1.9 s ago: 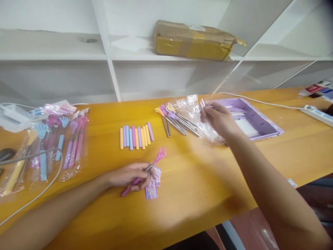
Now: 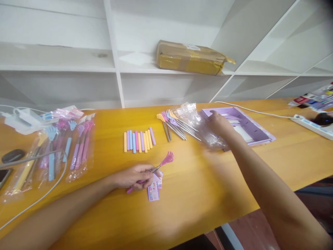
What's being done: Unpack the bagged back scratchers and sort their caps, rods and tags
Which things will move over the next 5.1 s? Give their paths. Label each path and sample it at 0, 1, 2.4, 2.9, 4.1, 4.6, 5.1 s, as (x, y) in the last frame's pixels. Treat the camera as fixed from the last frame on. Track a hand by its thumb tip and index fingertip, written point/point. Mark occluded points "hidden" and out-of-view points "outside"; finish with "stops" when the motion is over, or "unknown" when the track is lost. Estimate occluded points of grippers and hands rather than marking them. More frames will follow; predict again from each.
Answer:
metal rod with pink claw: (162, 163) (189, 237) (273, 231) (186, 122) hidden hidden hidden
pink handle cap: (134, 187) hidden (128, 144) hidden hidden hidden hidden
metal rod with pink claw: (89, 130) (89, 130) (89, 130) (89, 130) (89, 130) (105, 127) (131, 143)
pink handle cap: (85, 150) (85, 150) (85, 150) (85, 150) (85, 150) (98, 159) hidden
clear plastic bag: (87, 145) (87, 145) (87, 145) (87, 145) (87, 150) (100, 143) (125, 166)
metal rod with pink claw: (85, 132) (85, 132) (85, 132) (85, 132) (85, 132) (101, 131) (127, 147)
pink handle cap: (80, 156) (80, 156) (80, 156) (80, 156) (80, 156) (92, 162) (118, 191)
clear plastic bag: (82, 147) (82, 147) (82, 147) (82, 147) (82, 152) (96, 146) (121, 174)
purple back scratcher: (76, 147) (76, 147) (76, 147) (76, 147) (76, 147) (91, 155) (123, 182)
clear plastic bag: (75, 149) (75, 149) (75, 149) (75, 149) (75, 149) (91, 150) (122, 180)
pink paper tag: hidden hidden hidden hidden (86, 120) (103, 112) (128, 117)
left hand: (155, 175)/(159, 177) (151, 213)/(153, 222) (126, 148)/(126, 147) (129, 149)/(129, 135) (137, 154)/(136, 140) (135, 155)/(135, 139) unknown
right hand: (208, 120)/(210, 112) (165, 236)/(174, 240) (253, 210)/(258, 236) (188, 121)/(187, 123) (85, 147)/(82, 149) (95, 148)/(97, 152) (121, 165)/(120, 168)

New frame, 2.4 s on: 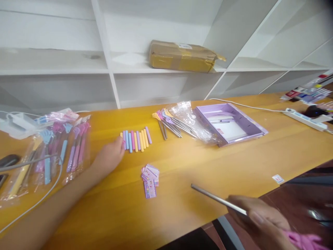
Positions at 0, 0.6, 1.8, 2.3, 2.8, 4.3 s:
metal rod with pink claw: (260, 219) (180, 120) hidden hidden hidden hidden
metal rod with pink claw: (85, 132) (85, 132) (85, 132) (100, 129) (126, 143) (112, 156)
pink handle cap: (82, 152) (82, 152) (82, 152) (91, 162) hidden (99, 194)
clear plastic bag: (84, 147) (84, 147) (82, 152) (95, 145) (118, 167) (103, 180)
metal rod with pink claw: (81, 134) (81, 134) (81, 134) (96, 132) (121, 147) (113, 167)
pink handle cap: (76, 157) (76, 157) (76, 157) (86, 164) (112, 191) (101, 217)
clear plastic bag: (78, 148) (78, 148) (76, 155) (91, 148) (116, 174) (105, 197)
purple back scratcher: (73, 149) (73, 149) (73, 149) (83, 157) (115, 183) (111, 197)
clear plastic bag: (72, 150) (72, 150) (72, 150) (83, 153) (113, 181) (111, 197)
pink paper tag: hidden hidden (80, 123) (97, 114) (122, 117) (120, 136)
left hand: (122, 148)/(122, 147) (126, 149)/(124, 135) (134, 154)/(132, 140) (132, 155)/(131, 139) unknown
right hand: (242, 201)/(248, 225) (182, 119)/(182, 121) (81, 150)/(78, 151) (91, 149)/(93, 154) (116, 165)/(116, 168) (120, 140)/(115, 125)

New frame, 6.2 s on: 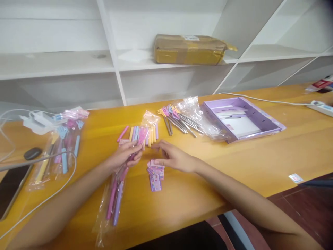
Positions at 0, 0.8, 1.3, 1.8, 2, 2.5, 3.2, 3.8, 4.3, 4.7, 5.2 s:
pink handle cap: (123, 133) (123, 133) (123, 133) (123, 133) (123, 133) (123, 133) (123, 133) (123, 133) (123, 133) (121, 136) (110, 126)
metal rod with pink claw: (140, 140) (153, 151) (157, 152) (157, 147) (159, 144) (182, 180) (264, 136) (190, 116) hidden hidden hidden
pink handle cap: (125, 171) (139, 179) (138, 176) (140, 170) (141, 163) (139, 154) (137, 146) (136, 149) (134, 156) (122, 131) (121, 133)
clear plastic bag: (135, 150) (154, 132) (213, 69) (203, 103) (198, 117) (198, 117) hidden hidden hidden hidden hidden
left hand: (143, 146)/(141, 152) (153, 170)/(151, 173) (149, 168)/(152, 172) (150, 163)/(155, 164) (150, 159)/(153, 160) (153, 180)/(154, 184) (137, 147)/(135, 152) (138, 149)/(138, 153) (138, 144)/(138, 151) (119, 129)/(120, 130) (127, 150)/(115, 145)
right hand: (152, 160)/(151, 156) (164, 119)/(164, 132) (233, 45)/(226, 69) unknown

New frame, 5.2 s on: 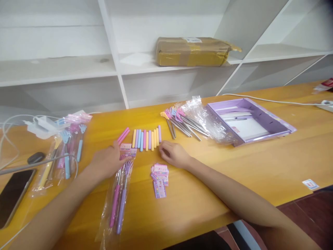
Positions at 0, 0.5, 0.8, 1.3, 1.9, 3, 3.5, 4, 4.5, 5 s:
metal rod with pink claw: (120, 174) (137, 170) (143, 176) (143, 175) (142, 175) (160, 175) (166, 176) (167, 160) (188, 182) (202, 194)
pink handle cap: (114, 207) (103, 198) (115, 225) (111, 218) (107, 211) (141, 206) (134, 208) (140, 193) (160, 186) (163, 194)
clear plastic bag: (117, 193) (120, 186) (130, 203) (128, 199) (125, 195) hidden (224, 77) (216, 128) stops
pink paper tag: (125, 147) (149, 157) (154, 160) (155, 161) (162, 150) (159, 167) stops
left hand: (131, 154)/(119, 149) (142, 170)/(142, 152) (156, 174)/(158, 164) unknown
right hand: (162, 151)/(162, 153) (158, 159)/(160, 151) (153, 175)/(157, 155) (165, 153)/(159, 156) (165, 146)/(163, 150) (199, 113)/(187, 123) (226, 84)/(226, 88) (194, 124)/(191, 122) (160, 181)/(164, 195) (168, 195)/(190, 200)

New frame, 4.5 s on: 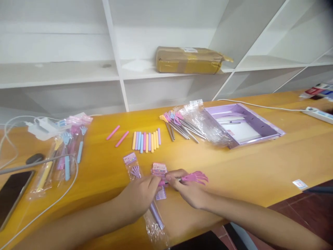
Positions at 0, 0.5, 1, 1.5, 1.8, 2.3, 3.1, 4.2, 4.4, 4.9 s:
pink handle cap: (122, 139) (122, 139) (122, 139) (122, 139) (122, 139) (122, 139) (134, 140) stops
metal rod with pink claw: (187, 179) (201, 189) (244, 154) (295, 110) (198, 118) (188, 126) (187, 126) hidden hidden hidden
pink handle cap: (160, 184) (164, 190) (158, 189) (116, 143) (104, 131) (110, 130) (127, 136) stops
purple back scratcher: (151, 203) (151, 203) (151, 203) (151, 203) (151, 203) (151, 203) (151, 203) (155, 204) (160, 213) (157, 215)
clear plastic bag: (151, 212) (151, 212) (151, 212) (151, 212) (151, 212) (151, 212) (151, 212) (153, 204) (156, 207) (155, 209)
purple paper tag: (130, 159) (130, 159) (130, 159) (130, 159) (130, 159) (130, 159) (130, 159) (134, 161) (143, 167) (146, 173)
left hand: (159, 188)/(159, 186) (159, 192)/(157, 198) (154, 192)/(150, 200) (121, 133)/(120, 137) (106, 131)/(104, 132) (112, 132)/(112, 128) (132, 145)/(134, 141) (140, 163)/(136, 163) (148, 169)/(144, 170) (144, 181)/(149, 167)
right hand: (161, 179)/(164, 194) (168, 192)/(189, 197) unknown

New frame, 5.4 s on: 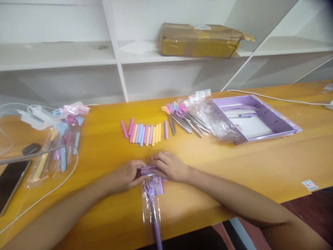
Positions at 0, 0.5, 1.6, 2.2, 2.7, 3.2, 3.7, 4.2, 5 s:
purple back scratcher: (155, 215) (154, 213) (154, 216) (150, 213) (148, 207) (161, 211) (167, 205) (163, 186) (160, 189)
clear plastic bag: (152, 207) (153, 207) (152, 210) (148, 206) (147, 201) (161, 198) (165, 190) (173, 155) hidden
purple paper tag: (148, 170) (149, 169) (150, 172) (156, 157) (157, 168) stops
left hand: (146, 176)/(148, 171) (145, 175)/(145, 167) (148, 179)/(144, 175) (145, 177)/(141, 164) (142, 166)/(138, 156) (152, 210)/(157, 190) (168, 230)/(169, 203) (163, 233)/(162, 224) (156, 235)/(152, 223)
right hand: (152, 170)/(150, 165) (156, 161)/(158, 160) (153, 169)/(155, 168) (161, 152)/(163, 156) (160, 163)/(169, 166) (167, 161)/(167, 167) (169, 146)/(179, 155) (190, 126)/(190, 137) unknown

